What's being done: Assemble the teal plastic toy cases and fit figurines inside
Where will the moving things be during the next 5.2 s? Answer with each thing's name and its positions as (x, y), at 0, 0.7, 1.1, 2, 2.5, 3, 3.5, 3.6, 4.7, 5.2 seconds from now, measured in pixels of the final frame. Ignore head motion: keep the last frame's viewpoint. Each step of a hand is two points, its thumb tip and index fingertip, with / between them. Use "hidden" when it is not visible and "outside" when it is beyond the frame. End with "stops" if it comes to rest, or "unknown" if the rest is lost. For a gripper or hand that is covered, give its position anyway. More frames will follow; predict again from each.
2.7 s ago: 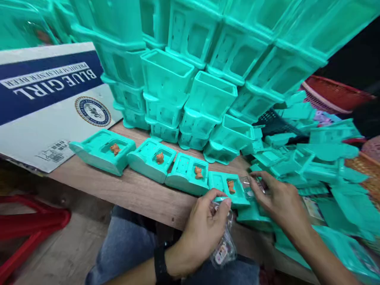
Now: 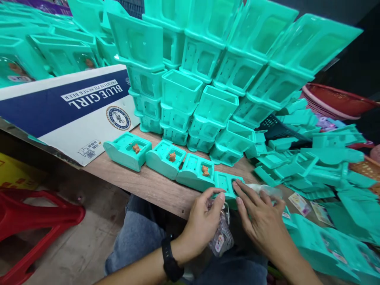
teal toy case with figurine: (197, 173) (197, 173) (197, 173) (197, 173) (200, 172) (200, 171) (199, 170) (198, 170) (181, 173) (181, 173)
bunch of clear plastic covers: (221, 237) (200, 236) (189, 236) (197, 198) (186, 205) (186, 201) (187, 202) (187, 202) (174, 205) (169, 199)
clear plastic cover with sticker: hidden (217, 196) (212, 190) (227, 165) (221, 167) (220, 168) (219, 168) (219, 168) (207, 170) (199, 171)
small white item in clear plastic wrap: (264, 191) (232, 209) (233, 185) (229, 166) (235, 159) (234, 156) (233, 155) (233, 154) (233, 166) (203, 176)
right hand: (240, 199)/(231, 185) (222, 190)/(218, 196) (222, 193)/(218, 193) (222, 173)/(221, 158) (220, 176)/(218, 163) (218, 177)/(216, 164) (216, 178)/(215, 166) (216, 178)/(215, 165) (209, 184)/(202, 174) (177, 207)/(169, 186)

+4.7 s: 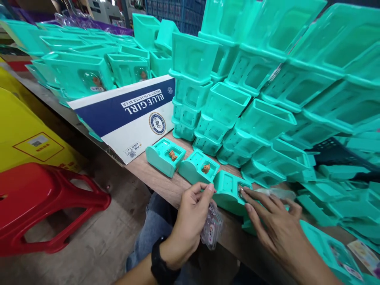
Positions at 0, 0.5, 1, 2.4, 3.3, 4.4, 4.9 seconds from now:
bunch of clear plastic covers: (211, 226) (203, 216) (198, 219) (185, 177) (187, 181) (187, 190) (189, 193)
clear plastic cover with sticker: hidden hidden hidden (217, 174) (212, 168) (212, 171) (222, 167)
small white item in clear plastic wrap: (278, 193) (250, 203) (235, 193) (229, 168) hidden hidden hidden
left hand: (219, 183)/(215, 195) (196, 190)/(205, 197) unknown
right hand: (247, 209)/(235, 194) (216, 231)/(209, 204) (207, 224)/(197, 198) (213, 178)/(212, 163) (211, 164)/(207, 162) (209, 168)/(207, 165) (219, 170)/(222, 157)

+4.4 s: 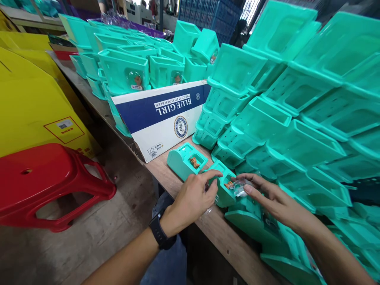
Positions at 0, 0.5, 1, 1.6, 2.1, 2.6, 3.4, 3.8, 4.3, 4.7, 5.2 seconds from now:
bunch of clear plastic covers: (208, 202) (210, 205) (213, 201) (207, 203) (202, 205) (200, 203) hidden hidden hidden hidden (204, 190)
clear plastic cover with sticker: (240, 188) (248, 184) (245, 185) (242, 182) (231, 185) (228, 186) hidden hidden (230, 188) (232, 187) (231, 184)
small white item in clear plastic wrap: hidden hidden (269, 180) (262, 176) (265, 185) (251, 184) (245, 183) (260, 188) (249, 179) (271, 176) (257, 167)
left hand: (217, 181)/(225, 177) (219, 185)/(225, 183) (220, 184)/(227, 184) (221, 185)/(227, 185) (210, 185)/(213, 175) (208, 180)/(213, 178) (211, 181)/(214, 181) (215, 185)/(219, 175) (221, 187)/(220, 182) stops
right hand: (240, 185)/(231, 179) (246, 187)/(246, 172) (244, 192)/(242, 173) (240, 193)/(238, 168) (236, 196)/(237, 172) (223, 200)/(227, 176) (226, 197)/(219, 177) (230, 197)/(226, 182) (229, 195)/(221, 186) (239, 182)/(234, 178) (226, 185)/(225, 181)

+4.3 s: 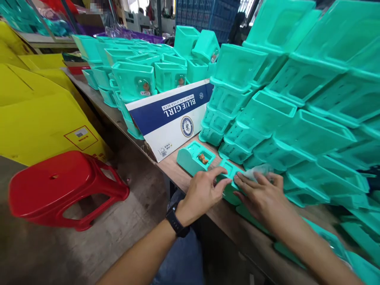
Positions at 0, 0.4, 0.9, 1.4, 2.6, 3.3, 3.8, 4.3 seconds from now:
bunch of clear plastic covers: hidden hidden (213, 184) (213, 184) (211, 184) (212, 189) (215, 198) (214, 171)
clear plastic cover with sticker: (239, 181) (240, 180) (240, 177) (240, 176) (246, 177) (242, 178) stops
small white item in clear plastic wrap: (257, 172) (278, 167) (264, 160) (265, 162) (275, 175) (268, 172) (252, 179) (242, 168)
left hand: (230, 181)/(229, 176) (230, 181)/(228, 175) (229, 180)/(228, 177) (229, 180)/(228, 176) (229, 180)/(228, 177) (229, 179)/(227, 176) (218, 167)/(213, 171) (233, 145)/(215, 156)
right hand: (238, 188)/(230, 181) (247, 174)/(242, 171) (235, 179)/(233, 176) (236, 178)/(237, 173) (247, 183)/(242, 169) (235, 179)/(229, 166) (226, 194)/(217, 188) (228, 156)/(228, 160)

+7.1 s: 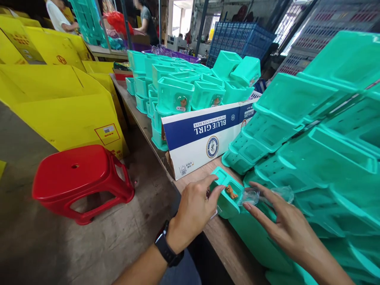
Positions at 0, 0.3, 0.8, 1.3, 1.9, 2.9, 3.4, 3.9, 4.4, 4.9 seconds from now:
teal toy case with figurine: (226, 192) (226, 192) (226, 192) (226, 192) (226, 192) (226, 192) (226, 192) (227, 206) (245, 205) (248, 251)
teal toy case with figurine: outside outside outside outside outside outside outside outside outside (286, 271)
bunch of clear plastic covers: (211, 206) (212, 207) (211, 207) (211, 208) outside hidden hidden hidden hidden hidden
clear plastic cover with sticker: (251, 196) (250, 196) (246, 192) (229, 191) (229, 190) (229, 190) (226, 189) (223, 188) hidden hidden
small white item in clear plastic wrap: (281, 193) (280, 192) (286, 197) (255, 192) outside hidden hidden hidden outside (332, 270)
left hand: (223, 186)/(221, 178) (223, 186)/(222, 181) (221, 186)/(220, 179) (220, 186)/(222, 180) (295, 252)/(251, 235) unknown
right hand: (246, 203)/(246, 185) (245, 206)/(245, 185) (243, 203)/(246, 175) (232, 207)/(227, 186) outside/(268, 279) unknown

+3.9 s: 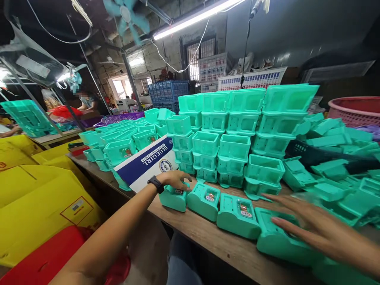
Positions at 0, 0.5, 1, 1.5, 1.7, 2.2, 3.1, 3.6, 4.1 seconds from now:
teal toy case with figurine: (174, 197) (181, 190) (178, 210) (180, 205) stops
teal toy case with figurine: (204, 201) (204, 201) (204, 201) (202, 188) (201, 187) (220, 186) (228, 202) (236, 211) (234, 215)
teal toy case with figurine: (239, 216) (236, 215) (224, 214) (216, 234) (219, 232) (214, 228) (191, 200) stops
teal toy case with figurine: (284, 240) (284, 240) (284, 240) (284, 240) (284, 240) (284, 240) (281, 239) (264, 239) (261, 242)
clear plastic cover with sticker: (294, 229) (294, 229) (294, 229) (294, 229) (294, 229) (294, 229) (301, 240) hidden hidden
clear plastic cover with sticker: (245, 209) (247, 225) hidden hidden hidden hidden hidden hidden hidden
clear plastic cover with sticker: (210, 196) (210, 196) (210, 196) (205, 186) hidden hidden hidden hidden hidden
small white item in clear plastic wrap: hidden (256, 190) (240, 196) (239, 181) (230, 180) hidden hidden (302, 203) (295, 208)
left hand: (190, 191)/(193, 183) (186, 187)/(193, 180) (187, 190)/(190, 182) (206, 212)/(202, 198) (216, 226)/(208, 207) (199, 213)/(198, 219) (225, 216)/(227, 213) (250, 233)/(245, 233) (188, 198)/(188, 193)
right hand: (260, 214)/(254, 196) (236, 211)/(232, 206) (219, 205)/(220, 209) (214, 188)/(213, 186) (205, 186)/(209, 181) (222, 185)/(221, 185) (277, 228)/(280, 220) (260, 209)/(269, 219) (255, 215)/(268, 235)

